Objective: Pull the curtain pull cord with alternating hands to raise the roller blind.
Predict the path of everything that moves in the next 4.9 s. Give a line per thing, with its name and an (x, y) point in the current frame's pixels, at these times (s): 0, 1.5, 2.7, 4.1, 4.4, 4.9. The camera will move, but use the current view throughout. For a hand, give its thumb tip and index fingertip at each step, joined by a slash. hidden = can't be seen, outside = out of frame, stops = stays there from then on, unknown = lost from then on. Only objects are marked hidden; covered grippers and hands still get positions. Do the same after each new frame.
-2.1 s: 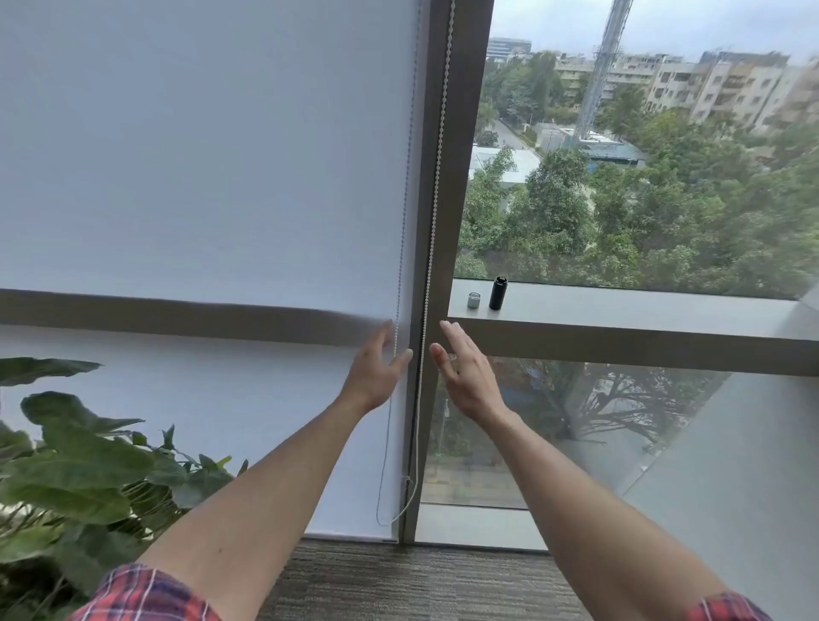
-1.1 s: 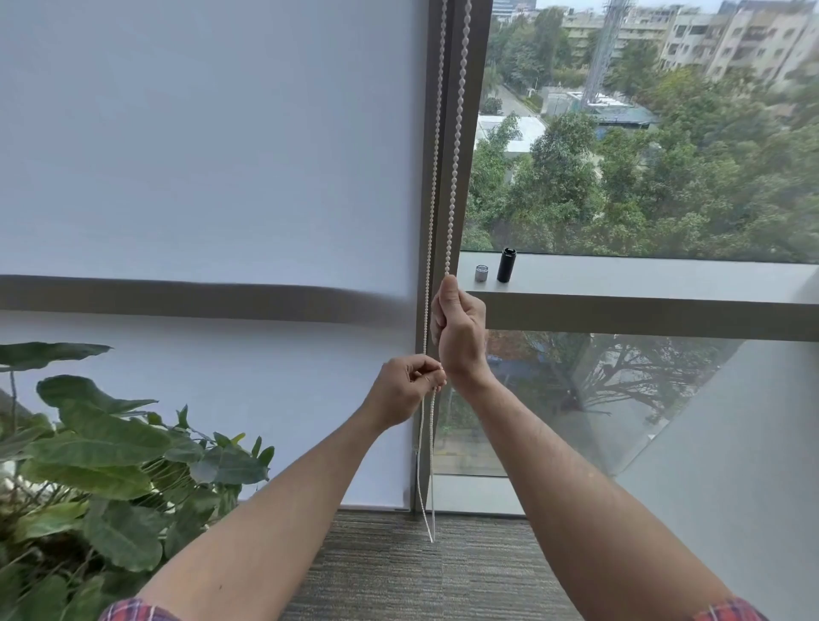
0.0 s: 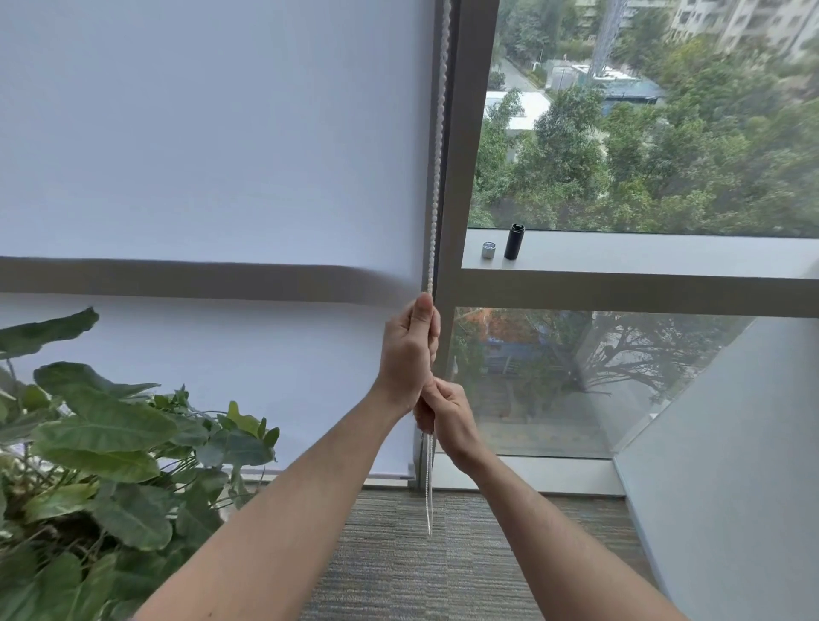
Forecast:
white beaded pull cord: (430, 282) (460, 308) (465, 293) (469, 273) (451, 287) (467, 316)
white roller blind: (215, 233) (229, 229) (235, 222) (224, 208) (223, 204) (228, 200)
left hand: (425, 293)/(436, 333) (435, 387)/(452, 377) (454, 363)/(464, 381) (465, 286)/(480, 316) (445, 349)/(457, 368) (454, 388)/(464, 406)
right hand: (419, 375)/(419, 411) (457, 333)/(449, 379) (490, 232)/(440, 249) (457, 333)/(451, 373) (453, 407)/(436, 377) (489, 208)/(473, 266)

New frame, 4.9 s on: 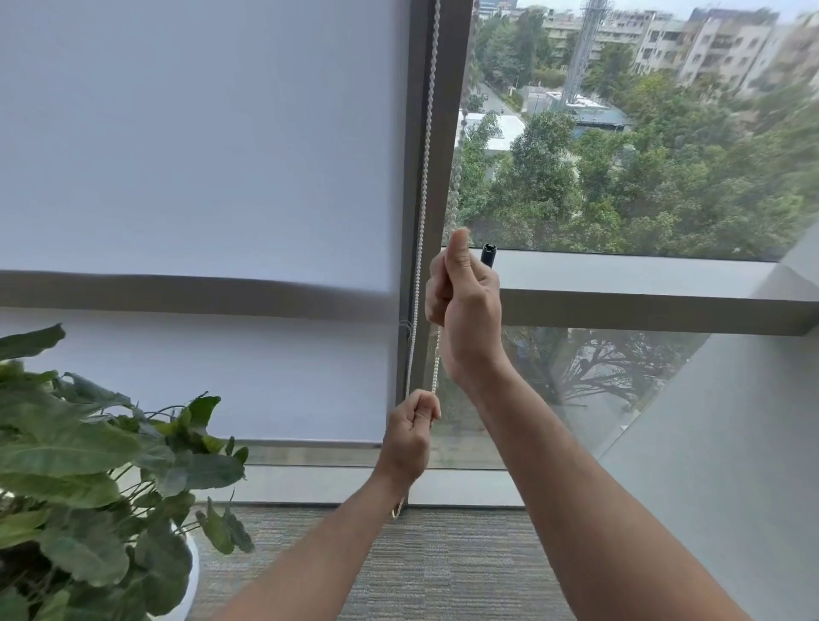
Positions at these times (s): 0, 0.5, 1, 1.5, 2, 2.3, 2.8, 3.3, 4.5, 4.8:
white beaded pull cord: (439, 333) (456, 291) (442, 291) (420, 285) (430, 328) (442, 271) (454, 289) (441, 255) (440, 315) (440, 270)
white roller blind: (202, 220) (207, 218) (204, 202) (190, 196) (175, 187) (199, 184) (199, 180) (182, 160) (184, 139) (182, 121)
left hand: (427, 403)/(437, 421) (406, 376)/(423, 371) (445, 299)/(464, 329) (422, 307)/(434, 338) (430, 363)/(439, 391) (427, 400)/(445, 420) (428, 297)/(453, 296) (437, 267)/(458, 289) (434, 337)/(463, 356) (404, 236)/(438, 241)
right hand: (457, 232)/(442, 287) (457, 300)/(449, 346) (435, 368)/(432, 410) (468, 275)/(427, 295) (439, 203)/(421, 260) (443, 277)/(434, 328) (447, 328)/(439, 369) (444, 324)/(420, 348) (457, 226)/(453, 275) (435, 301)/(427, 343)

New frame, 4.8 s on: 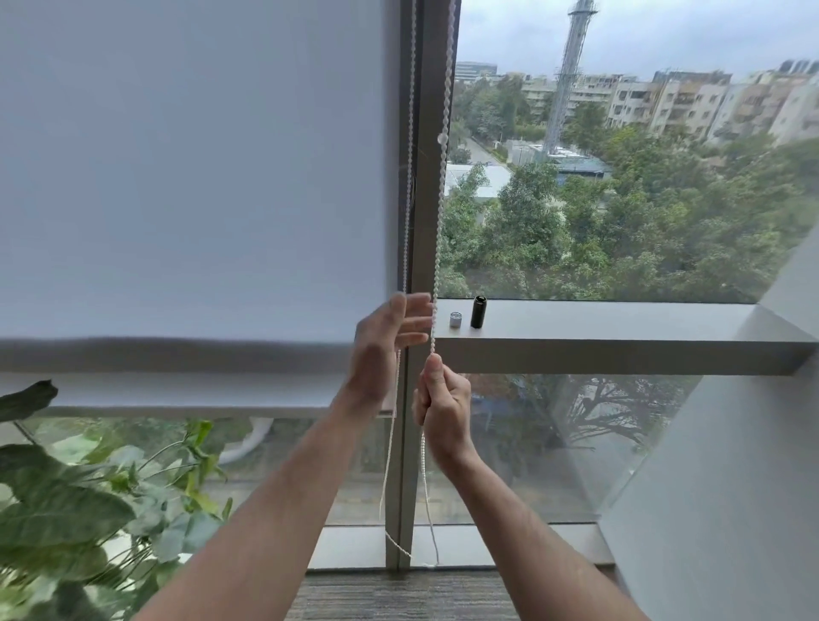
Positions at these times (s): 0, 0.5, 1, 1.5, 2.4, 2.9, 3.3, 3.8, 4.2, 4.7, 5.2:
white beaded pull cord: (434, 327) (430, 277) (421, 312) (437, 235) (429, 202) (449, 143) (444, 138) (428, 9) (412, 112) outside outside
white roller blind: (198, 205) (179, 182) (183, 177) (168, 148) (121, 44) outside outside outside outside outside hidden
left hand: (399, 298)/(430, 300) (426, 288)/(450, 319) (417, 368)/(433, 397) (382, 344)/(419, 357) (429, 225)/(451, 261) (421, 263)/(427, 305) (380, 34)/(450, 62) (427, 38)/(456, 91) (405, 151)/(430, 196) outside outside
right hand: (430, 356)/(423, 398) (426, 362)/(413, 384) (438, 214)/(399, 225) (437, 242)/(424, 288) (472, 147)/(429, 170) (461, 48)/(473, 123) (435, 189)/(444, 254) (514, 100)/(445, 113) outside outside (438, 70)/(401, 144)

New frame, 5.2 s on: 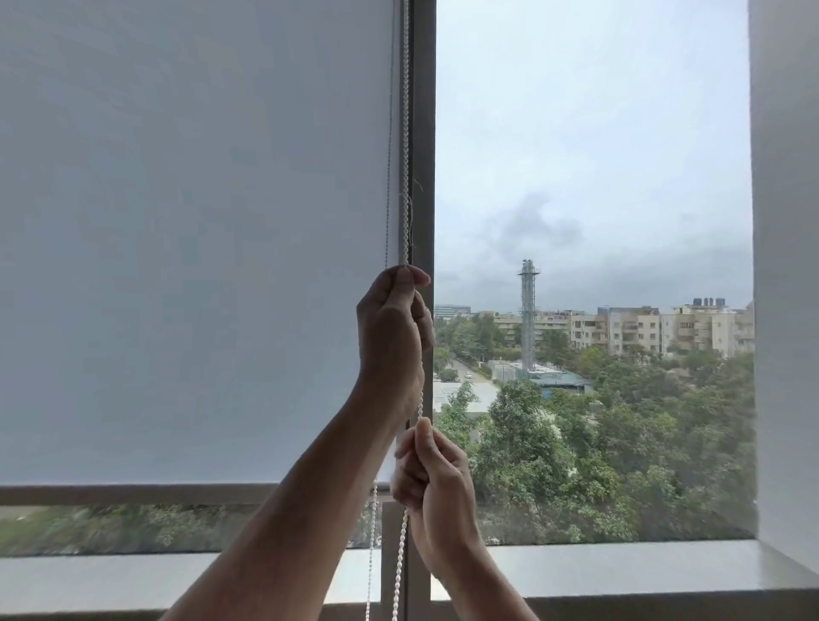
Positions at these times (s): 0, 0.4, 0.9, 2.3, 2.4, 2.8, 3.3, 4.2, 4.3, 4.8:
white beaded pull cord: (420, 371) (416, 334) (428, 304) (423, 291) (420, 274) (431, 236) (422, 160) (435, 111) (434, 124) (426, 218)
white roller blind: (198, 250) (196, 227) (181, 201) (171, 112) (167, 107) (173, 55) (152, 10) outside outside outside
left hand: (406, 279)/(430, 288) (418, 368)/(438, 382) (418, 390)/(432, 407) (423, 327)/(446, 349) (419, 326)/(445, 348) (368, 257)/(407, 282) (424, 174)/(456, 198) (376, 260)/(420, 300) (349, 233)/(396, 267) (422, 131)/(455, 136)
right hand: (418, 414)/(398, 458) (453, 294)/(416, 313) (442, 230)/(420, 260) (426, 175)/(409, 205) (422, 179)/(425, 213) (426, 265)/(415, 315) (451, 305)/(417, 341) (436, 132)/(398, 134) (433, 142)/(396, 145) (420, 265)/(389, 287)

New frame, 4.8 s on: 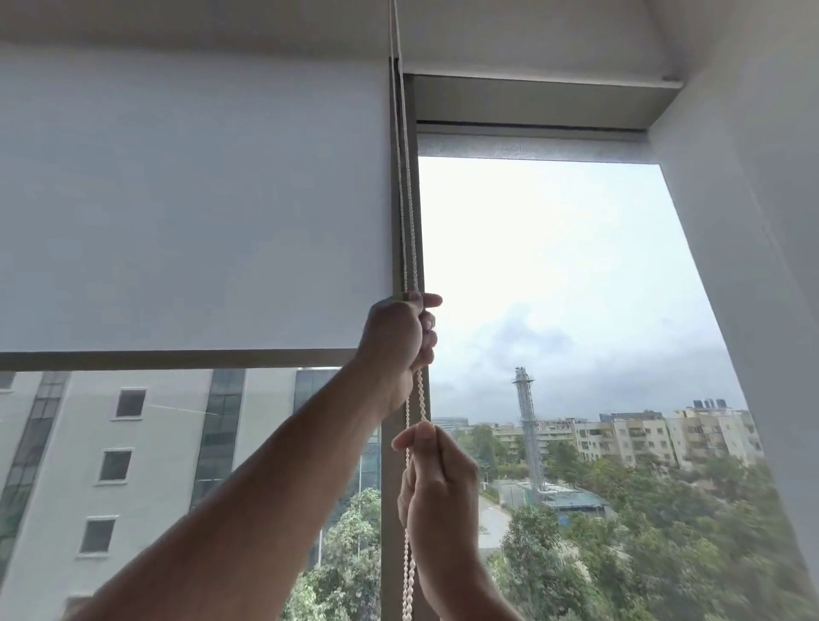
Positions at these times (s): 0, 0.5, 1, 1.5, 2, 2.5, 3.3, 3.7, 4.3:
white beaded pull cord: (420, 378) (413, 319) (406, 233) (403, 288) (418, 223) (421, 225) (411, 312) (403, 217) (415, 215)
white roller blind: (196, 182) (177, 147) (157, 131) (165, 104) (158, 103) (146, 84) (165, 56) (151, 52) (129, 33)
left hand: (413, 301)/(442, 304) (410, 353)/(439, 375) (403, 372)/(415, 406) (387, 238)/(408, 269) (413, 247)/(445, 249) (414, 325)/(431, 359) (406, 221)/(436, 246) (400, 223)/(424, 245) (413, 326)/(446, 358)
right hand: (417, 425)/(386, 450) (471, 301)/(424, 324) (409, 245)/(372, 242) (405, 334)/(370, 352) (467, 289)/(431, 316) (419, 237)/(388, 234) (405, 349)/(374, 371) (462, 302)/(433, 311) (415, 225)/(383, 236)

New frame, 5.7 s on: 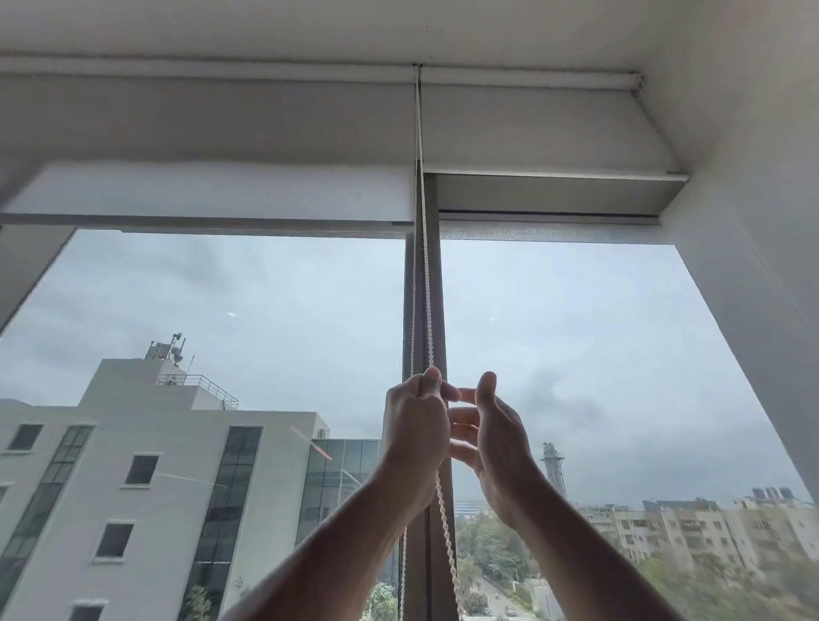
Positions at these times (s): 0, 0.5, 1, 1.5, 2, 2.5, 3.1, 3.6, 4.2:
white beaded pull cord: (430, 352) (430, 327) (455, 359) (451, 357) (442, 370) (443, 326) (439, 365) (435, 373) (427, 496)
white roller blind: (209, 154) (188, 145) (215, 142) (223, 133) (222, 133) (193, 125) (221, 117) (229, 130) hidden
left hand: (429, 369)/(459, 401) (434, 425)/(453, 464) (453, 459)/(437, 500) (456, 376)/(466, 387) (440, 414)/(473, 432) (444, 450)/(475, 490) (413, 391)/(427, 413) (434, 397)/(458, 404) (435, 529)/(446, 536)
right hand: (485, 374)/(442, 398) (429, 325)/(395, 346) (452, 395)/(441, 406) (450, 487)/(433, 519) (474, 418)/(430, 433) (452, 329)/(420, 340) (443, 440)/(418, 482) (434, 486)/(423, 518) (425, 607)/outside

